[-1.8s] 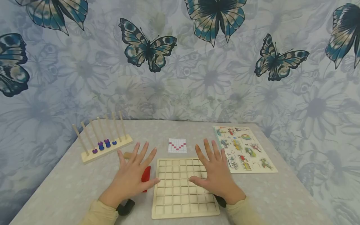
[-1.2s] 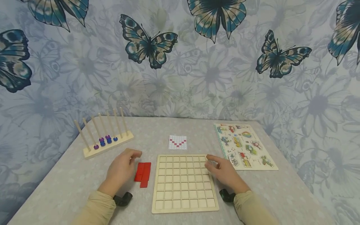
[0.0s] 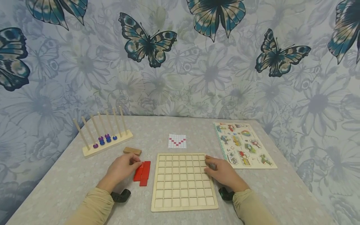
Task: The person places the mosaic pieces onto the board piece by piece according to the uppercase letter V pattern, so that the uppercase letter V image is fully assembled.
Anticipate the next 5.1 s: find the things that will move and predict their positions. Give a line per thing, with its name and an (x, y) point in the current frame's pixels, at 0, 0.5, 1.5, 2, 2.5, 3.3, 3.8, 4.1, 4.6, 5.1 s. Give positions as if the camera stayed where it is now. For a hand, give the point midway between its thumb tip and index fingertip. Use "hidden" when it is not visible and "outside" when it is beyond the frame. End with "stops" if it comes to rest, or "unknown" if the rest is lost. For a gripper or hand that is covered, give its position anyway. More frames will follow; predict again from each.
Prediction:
red square mosaic tile: (141, 164) (141, 164) (141, 164) (145, 162) (162, 172) (180, 188) (182, 191) stops
left hand: (136, 163) (136, 163) (136, 164) (139, 159) (156, 169) (175, 186) (178, 188) stops

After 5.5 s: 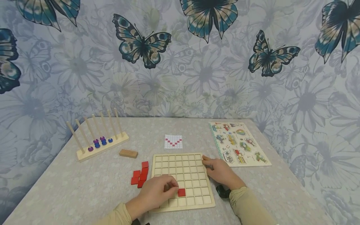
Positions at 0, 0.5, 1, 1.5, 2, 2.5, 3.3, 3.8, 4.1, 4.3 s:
red square mosaic tile: (145, 164) (145, 164) (145, 164) (145, 164) (145, 163) (145, 162) (161, 170) (172, 180) (173, 182) (174, 182)
left hand: (174, 189) (147, 162) (135, 160) (139, 164) (138, 163) (138, 160) (155, 168) (166, 178) (168, 181) (168, 182)

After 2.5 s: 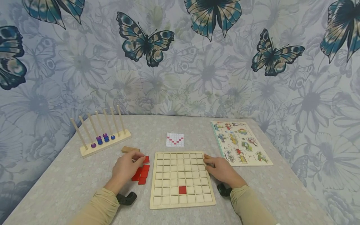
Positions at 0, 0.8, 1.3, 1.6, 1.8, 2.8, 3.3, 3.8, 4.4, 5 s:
red square mosaic tile: (146, 159) (162, 168) (173, 177) (174, 180) stops
left hand: (140, 157) (156, 166) (167, 175) (169, 178) (170, 179) (170, 179) (149, 162) (142, 165) stops

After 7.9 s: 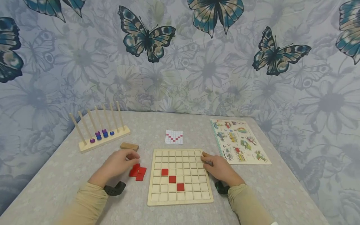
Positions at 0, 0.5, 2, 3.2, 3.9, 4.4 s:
red square mosaic tile: (136, 167) (137, 166) (137, 164) (156, 162) (157, 165) (157, 165)
left hand: (135, 159) (133, 166) (132, 163) (151, 160) (152, 164) (152, 164)

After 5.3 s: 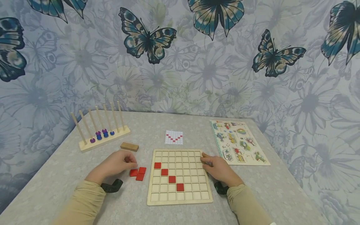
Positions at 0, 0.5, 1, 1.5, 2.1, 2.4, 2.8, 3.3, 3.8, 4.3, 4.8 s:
red square mosaic tile: (133, 173) (135, 168) (133, 165) (135, 162) (167, 169) (182, 173) (186, 177) (187, 181) stops
left hand: (132, 166) (131, 169) (129, 163) (131, 159) (162, 166) (177, 170) (182, 175) (182, 179) (179, 177) (135, 163) (137, 171)

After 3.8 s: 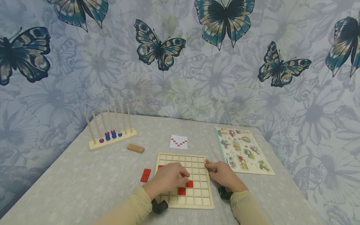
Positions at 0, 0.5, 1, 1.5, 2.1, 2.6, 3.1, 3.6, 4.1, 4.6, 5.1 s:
red square mosaic tile: (147, 172) (147, 172) (147, 172) (146, 170) (145, 168) (146, 164) (161, 166) (190, 173) (196, 174) stops
left hand: (183, 179) (142, 163) (142, 171) (142, 170) (141, 165) (141, 161) (158, 161) (184, 170) (190, 172) (190, 175) (185, 171)

